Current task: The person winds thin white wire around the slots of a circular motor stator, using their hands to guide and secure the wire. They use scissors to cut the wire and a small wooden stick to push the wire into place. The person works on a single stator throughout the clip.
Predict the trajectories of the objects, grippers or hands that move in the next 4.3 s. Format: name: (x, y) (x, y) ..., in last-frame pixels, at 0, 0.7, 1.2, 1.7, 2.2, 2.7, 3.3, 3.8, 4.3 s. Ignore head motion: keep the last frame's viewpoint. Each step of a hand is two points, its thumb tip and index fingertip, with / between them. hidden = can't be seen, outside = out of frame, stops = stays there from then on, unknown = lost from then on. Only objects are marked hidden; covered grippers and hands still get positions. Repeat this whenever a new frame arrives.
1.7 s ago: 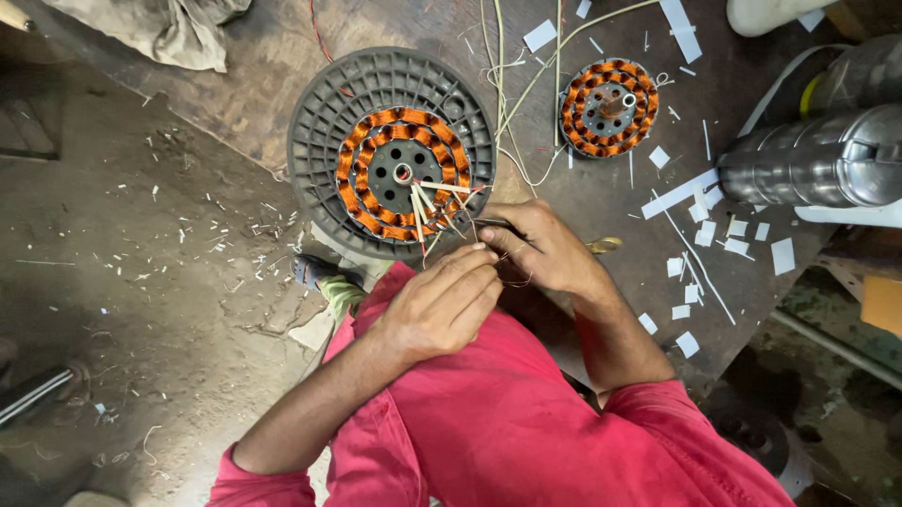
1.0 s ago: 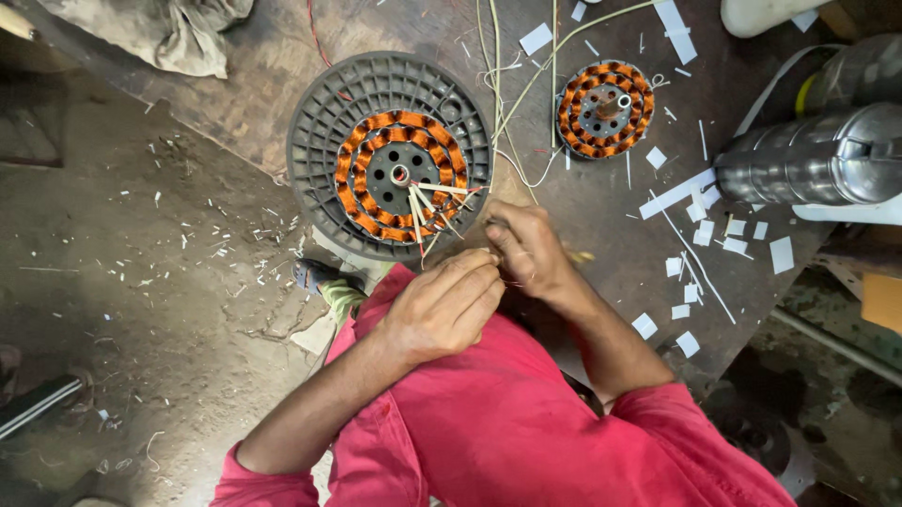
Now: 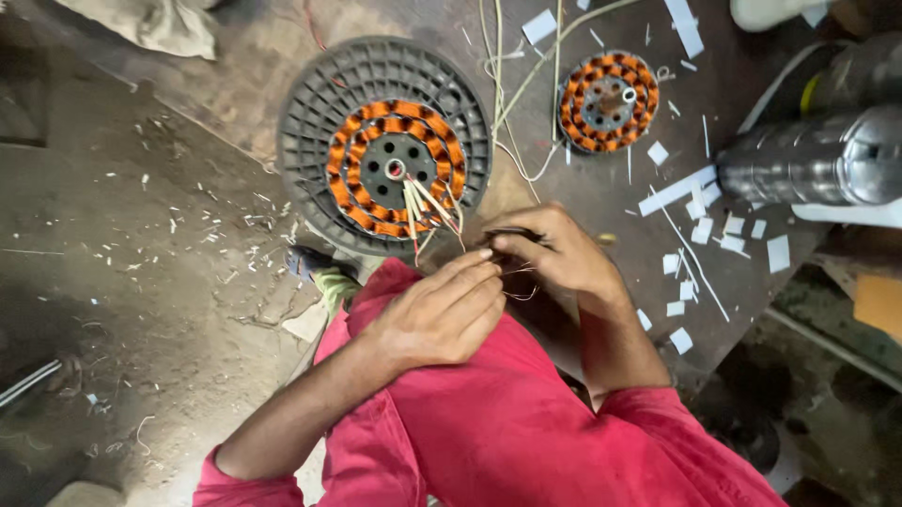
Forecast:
copper-wound stator with white sleeved leads: (396, 168) (396, 168) (396, 168) (396, 168) (396, 168) (398, 168) (402, 189) (402, 187) (391, 177)
round gray ribbed plastic base: (385, 145) (385, 145) (385, 145) (385, 145) (385, 145) (384, 148) (375, 163) stops
gold-handled scissors: (578, 238) (553, 246) (557, 258) (574, 260) (580, 254) stops
thin copper wire offcuts: (516, 289) (517, 306) (537, 302) outside outside hidden hidden hidden hidden
left hand: (489, 312)/(496, 292) (486, 324)/(493, 303) (494, 311)/(510, 289) outside outside (305, 178)/(268, 127) (378, 214)/(334, 172) (415, 248)/(416, 221) (408, 257)/(412, 222)
right hand: (502, 240)/(492, 233) (477, 259)/(469, 253) (483, 257)/(466, 245) (478, 246)/(476, 239) (503, 256)/(502, 233) (489, 102)/(472, 73) (495, 180)/(501, 133) (453, 272)/(439, 237) (448, 229)/(446, 218)

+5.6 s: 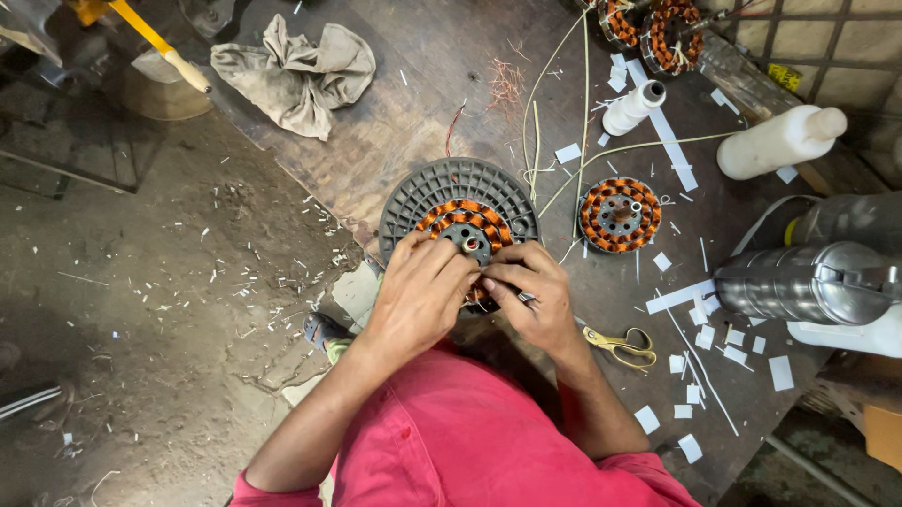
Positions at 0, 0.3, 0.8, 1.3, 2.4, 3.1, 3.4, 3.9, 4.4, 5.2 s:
left hand: (474, 278)/(472, 268) (466, 276)/(465, 268) (467, 273)/(465, 268) (456, 280)/(469, 267) (468, 289)/(468, 279) (469, 291)/(466, 270) (467, 299)/(471, 279) (451, 280)/(460, 268) (458, 278)/(456, 266) (442, 290)/(457, 279)
right hand: (490, 285)/(488, 270) (484, 290)/(484, 274) (478, 284)/(482, 270) (490, 287)/(488, 277) (482, 299)/(487, 281) (490, 315)/(493, 282) (487, 293)/(489, 281) (473, 297)/(478, 278) (468, 293)/(473, 276) (473, 300)/(478, 289)

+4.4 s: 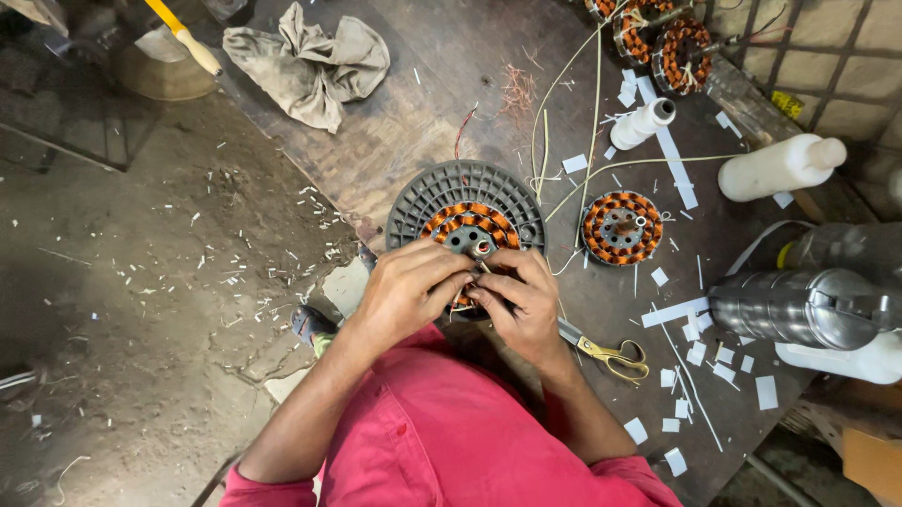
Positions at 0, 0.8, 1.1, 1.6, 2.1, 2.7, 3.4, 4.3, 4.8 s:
left hand: (466, 278)/(465, 266) (449, 290)/(465, 279) (455, 293)/(469, 283) (464, 293)/(466, 283) (462, 291)/(465, 270) (463, 315)/(472, 288) (454, 297)/(472, 281) stops
right hand: (473, 295)/(480, 277) (477, 302)/(483, 291) (474, 301)/(483, 293) (469, 299)/(479, 288) (470, 296)/(481, 280) (492, 321)/(496, 293) (476, 300)/(481, 287) (467, 298)/(475, 286) (475, 294)/(481, 284)

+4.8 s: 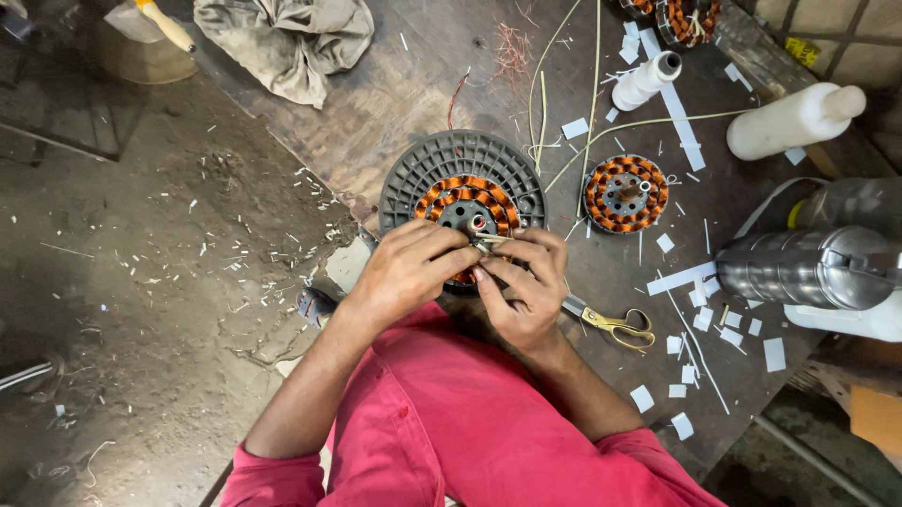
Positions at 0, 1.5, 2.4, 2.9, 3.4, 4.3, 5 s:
left hand: (460, 274)/(474, 254) (463, 262)/(479, 248) (458, 282)/(484, 268) (462, 281)/(480, 272) (472, 290)/(479, 274) (466, 285)/(476, 274) (472, 253)/(463, 215)
right hand: (478, 269)/(484, 259) (483, 274)/(485, 259) (493, 294)/(496, 281) (488, 297)/(492, 282) (487, 292)/(493, 279) (489, 286)/(496, 276) (511, 266)/(518, 256)

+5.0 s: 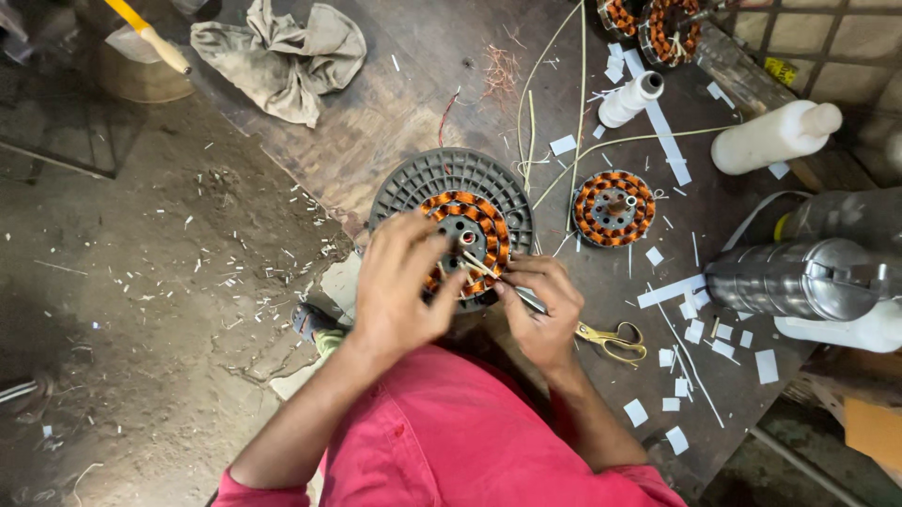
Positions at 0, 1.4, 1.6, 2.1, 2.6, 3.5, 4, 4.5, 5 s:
left hand: (460, 274)/(450, 238) (449, 293)/(467, 278) (459, 304)/(476, 286) (463, 307)/(485, 286) (468, 304)/(479, 289) (461, 303)/(482, 288) (463, 308)/(479, 291) (448, 323)/(404, 219) (457, 310)/(420, 231)
right hand: (501, 285)/(509, 275) (484, 300)/(484, 291) (488, 308)/(488, 294) (489, 304)/(493, 292) (485, 306)/(492, 292) (486, 303)/(489, 291) (485, 304)/(490, 293) (486, 285)/(496, 263) (469, 274)/(487, 275)

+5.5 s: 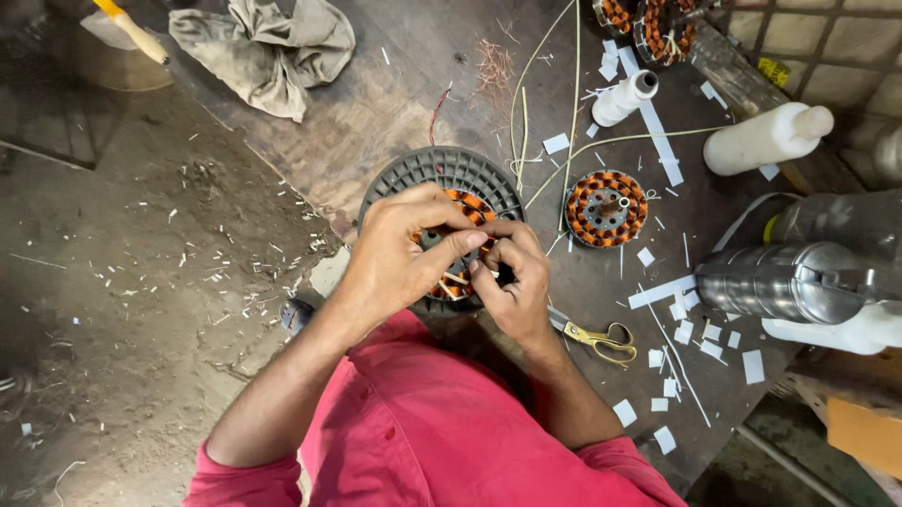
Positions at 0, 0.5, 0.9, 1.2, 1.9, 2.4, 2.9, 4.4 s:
left hand: (479, 238)/(474, 224) (480, 246)/(475, 232) (488, 244)/(482, 232) (474, 255)/(467, 229) (481, 247)/(475, 231) (475, 239)/(462, 233) (485, 235)/(463, 229) (450, 207)/(456, 227)
right hand: (477, 265)/(495, 271) (480, 265)/(498, 275) (484, 263)/(490, 260) (479, 262)/(489, 254) (470, 268)/(478, 249) (473, 265)/(477, 251) (467, 264)/(469, 246) (467, 268)/(477, 256)

